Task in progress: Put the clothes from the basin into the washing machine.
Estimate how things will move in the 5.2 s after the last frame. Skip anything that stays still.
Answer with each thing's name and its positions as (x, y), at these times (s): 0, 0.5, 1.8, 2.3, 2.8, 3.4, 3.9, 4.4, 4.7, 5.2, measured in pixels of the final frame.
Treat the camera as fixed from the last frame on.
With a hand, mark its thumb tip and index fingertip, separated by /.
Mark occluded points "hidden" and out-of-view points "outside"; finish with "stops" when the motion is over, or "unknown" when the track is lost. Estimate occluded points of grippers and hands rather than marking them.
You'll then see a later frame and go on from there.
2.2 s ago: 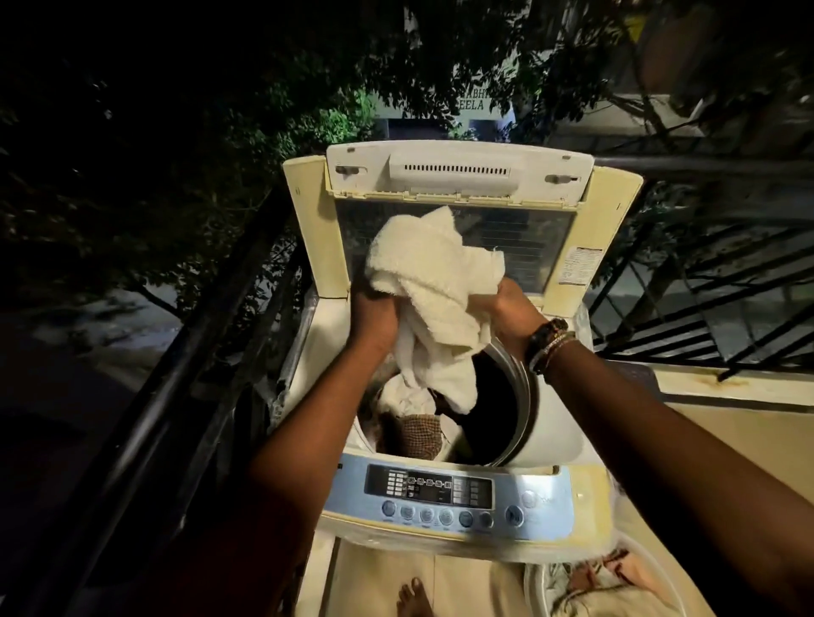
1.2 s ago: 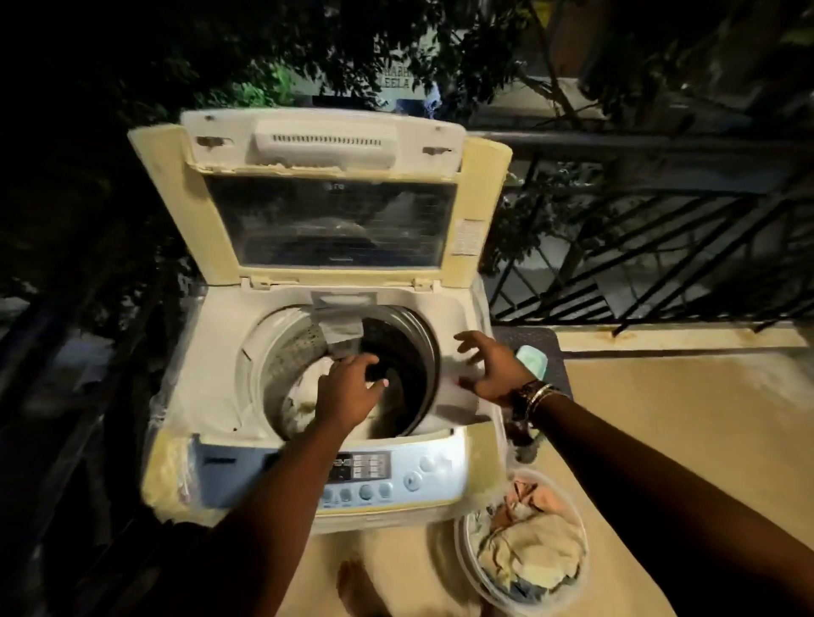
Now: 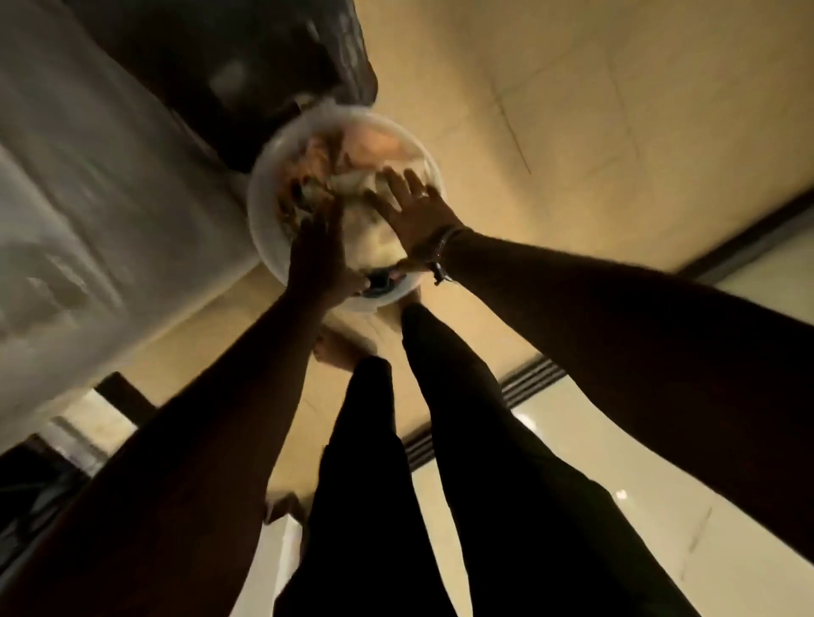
cream cloth: (369, 226) (364, 213) hidden hidden outside outside stops
blue garment: (379, 282) (379, 282) (379, 282) (379, 282) (379, 282) (379, 282) (379, 282) (372, 233) (366, 240) (236, 268)
left hand: (370, 278)/(335, 225) (337, 240)/(336, 229) unknown

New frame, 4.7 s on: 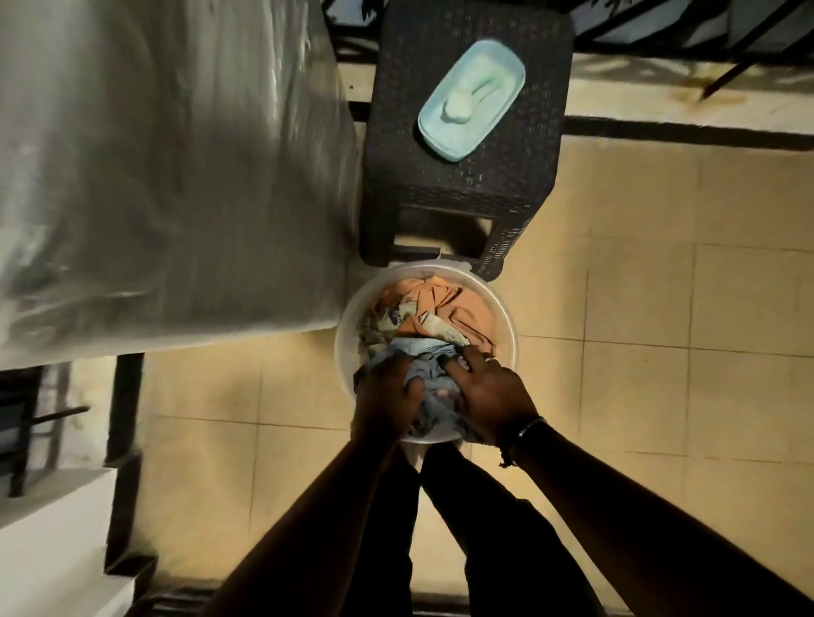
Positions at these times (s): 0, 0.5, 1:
left hand: (418, 374)/(408, 356) (357, 271)/(383, 249) unknown
right hand: (447, 399)/(449, 367) (484, 253)/(503, 254) unknown

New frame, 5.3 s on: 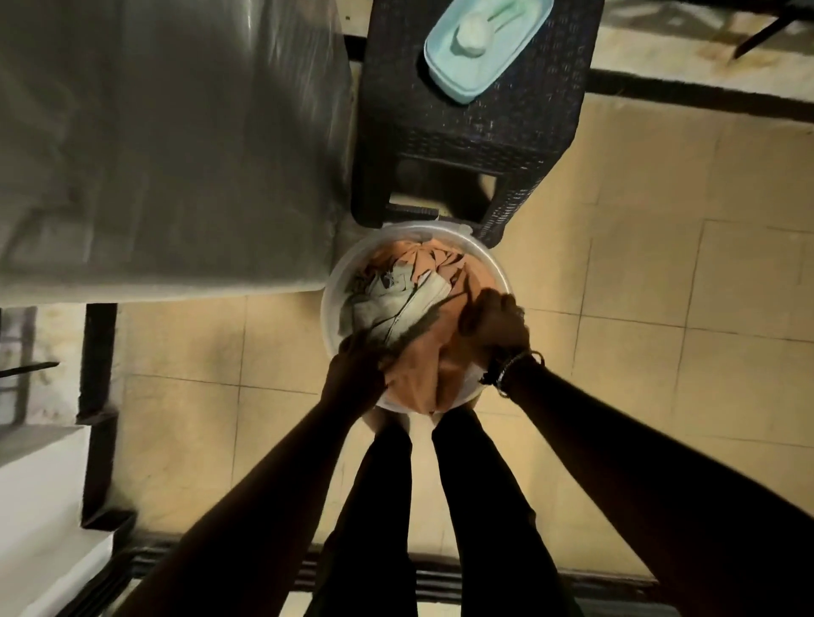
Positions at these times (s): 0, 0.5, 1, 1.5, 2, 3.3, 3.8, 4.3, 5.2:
off-white trousers: (392, 305) (396, 303) (402, 301) (394, 326) hidden hidden hidden hidden outside

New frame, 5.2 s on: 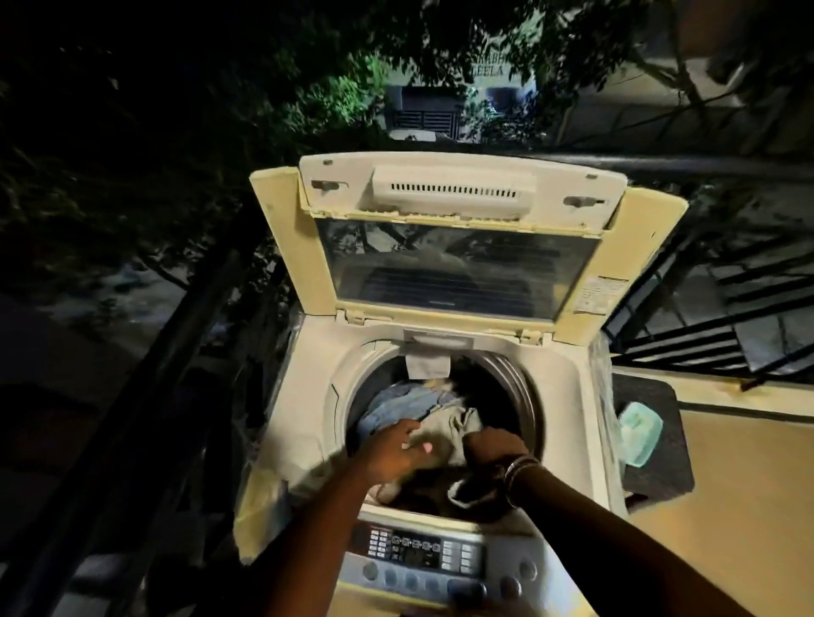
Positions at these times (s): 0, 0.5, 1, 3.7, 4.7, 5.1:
off-white trousers: (443, 439) (432, 433) (436, 421) (436, 421) (436, 421) hidden
left hand: (436, 450)/(417, 433) (399, 433)/(395, 427) (508, 464)/(487, 434) outside outside outside
right hand: (472, 447)/(472, 446) (435, 435)/(443, 428) (568, 488)/(562, 442) outside outside outside

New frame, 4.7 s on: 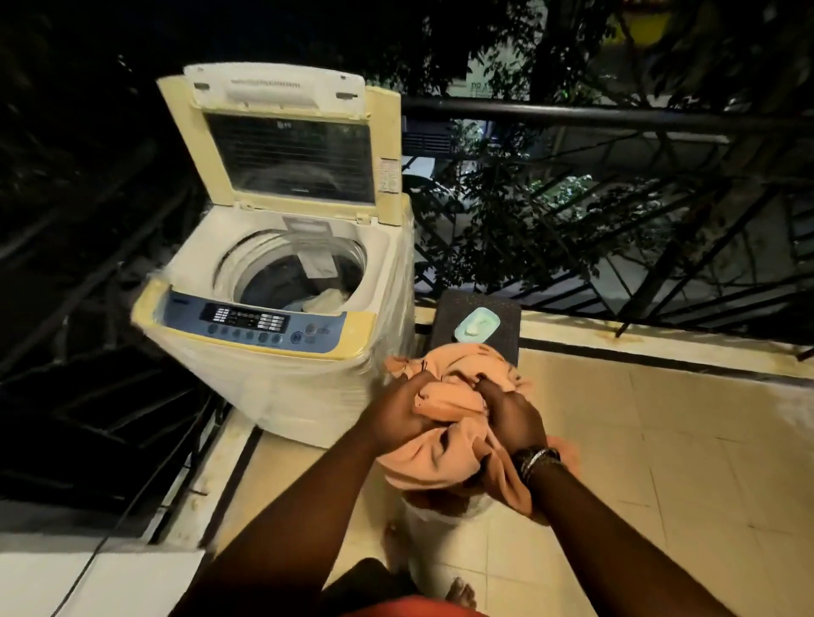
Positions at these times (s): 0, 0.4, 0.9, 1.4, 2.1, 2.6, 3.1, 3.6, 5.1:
orange garment: (455, 420) (381, 301) (270, 181) (281, 251) (282, 279) (288, 283) (291, 281) (302, 285) (302, 285)
left hand: (444, 415)/(444, 386) (359, 291)/(362, 260) (233, 146)/(233, 110) (251, 223)/(250, 230) (264, 267)/(269, 261) (269, 294)/(275, 281) (296, 298)/(304, 297) (378, 325)/(385, 315) unknown
right hand: (467, 408)/(466, 383) (393, 270)/(393, 241) (284, 137)/(290, 118) (286, 231)/(288, 217) (295, 276)/(302, 256) (303, 295)/(317, 289) (386, 285)/(387, 279) (445, 420)/(464, 390) (451, 484)/(454, 457)

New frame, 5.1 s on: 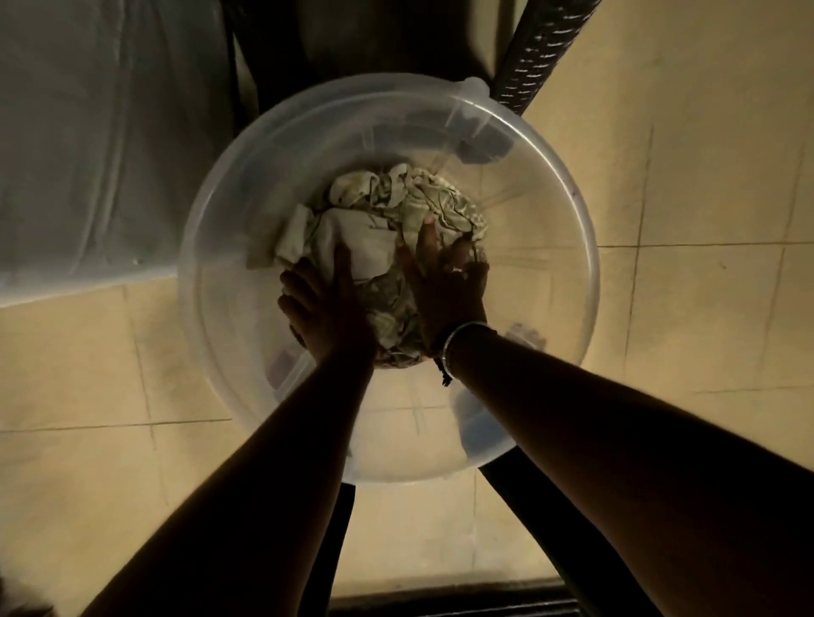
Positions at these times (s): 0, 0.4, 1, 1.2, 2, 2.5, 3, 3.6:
olive and white cloth bundle: (382, 261) (378, 257) (413, 297) (414, 318) outside hidden hidden hidden
right hand: (404, 309)/(405, 244) (411, 275)/(415, 250) (429, 386)/(467, 266) (437, 441)/(465, 254) outside/(518, 495) unknown

